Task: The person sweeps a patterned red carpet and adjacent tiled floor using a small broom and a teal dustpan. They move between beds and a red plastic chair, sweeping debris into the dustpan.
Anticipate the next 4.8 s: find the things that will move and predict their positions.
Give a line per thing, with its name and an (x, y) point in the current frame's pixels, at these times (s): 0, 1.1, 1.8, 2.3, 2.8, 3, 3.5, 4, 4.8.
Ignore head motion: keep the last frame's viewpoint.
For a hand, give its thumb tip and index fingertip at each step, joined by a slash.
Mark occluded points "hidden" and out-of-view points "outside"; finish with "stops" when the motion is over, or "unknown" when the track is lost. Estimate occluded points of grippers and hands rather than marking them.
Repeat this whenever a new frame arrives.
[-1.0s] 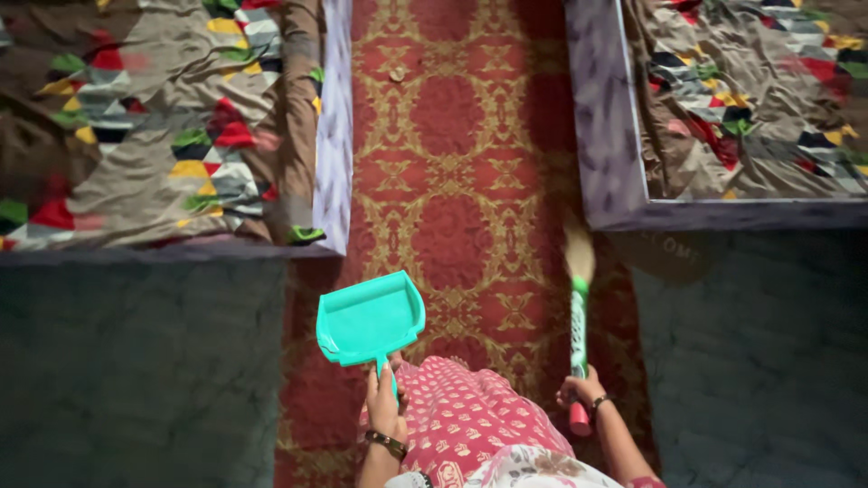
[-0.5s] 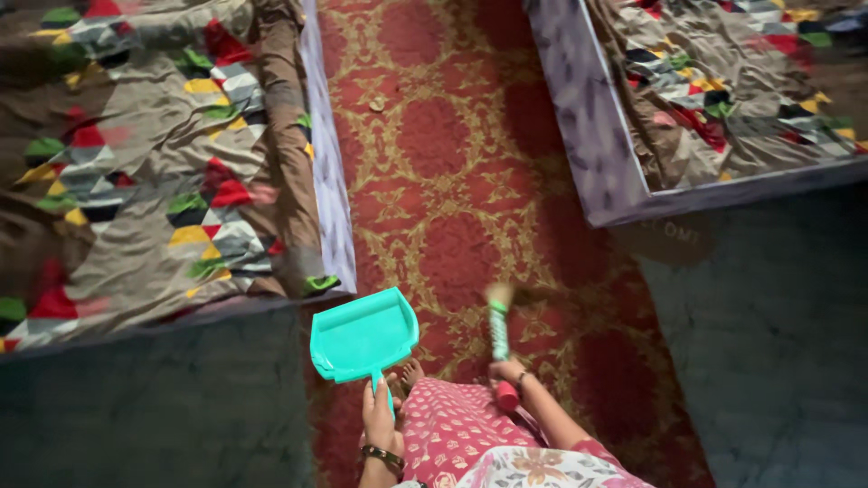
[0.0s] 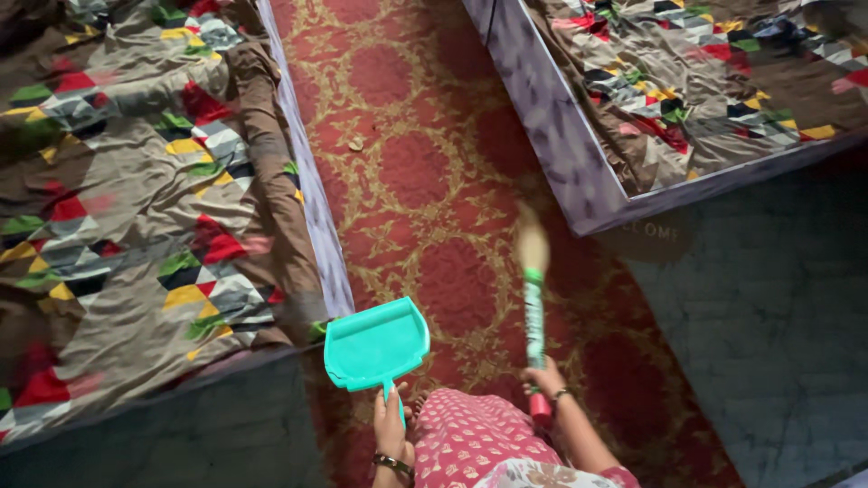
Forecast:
teal plastic dustpan: (378, 348) (391, 337) (386, 332) (373, 354) (388, 357) (401, 362) (415, 416) (427, 446) outside
small broom with green, white and red handle: (534, 306) (563, 326) (488, 278) (563, 271) (458, 259) (444, 295) (482, 263) (454, 363) (488, 483)
left hand: (391, 389)/(395, 381) (403, 379)/(408, 371) (404, 374)/(408, 366) (403, 383)/(411, 375) (419, 384)/(422, 376) (429, 388)/(432, 381) (452, 435)/(450, 429) (466, 465)/(462, 454) outside
right hand: (518, 372)/(525, 356) (532, 360)/(536, 358) (503, 338)/(503, 318) (531, 287)/(533, 291) (493, 313)/(483, 292) (495, 328)/(482, 319) (485, 310)/(488, 301) (490, 384)/(489, 387) outside/(535, 486)

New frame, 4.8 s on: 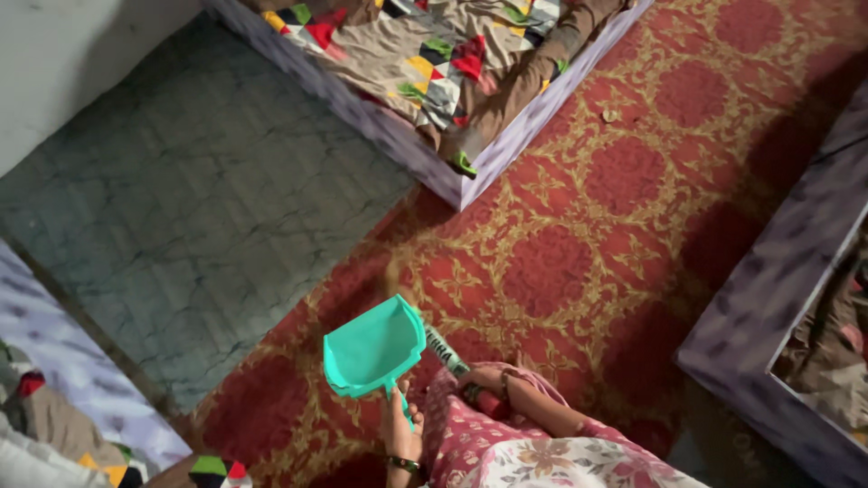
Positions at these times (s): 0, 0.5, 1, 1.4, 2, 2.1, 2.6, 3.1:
teal plastic dustpan: (376, 350) (372, 410) (408, 452) outside outside outside outside outside
small broom with green, white and red handle: (435, 343) (552, 314) (481, 400) (567, 376) outside outside (542, 399) outside
left hand: (392, 390)/(397, 381) (398, 448)/(394, 436) outside/(434, 478) outside outside outside outside outside
right hand: (453, 385)/(456, 382) (531, 346)/(534, 346) (510, 453)/(507, 446) (549, 409)/(550, 412) outside outside (525, 443)/(529, 437) outside

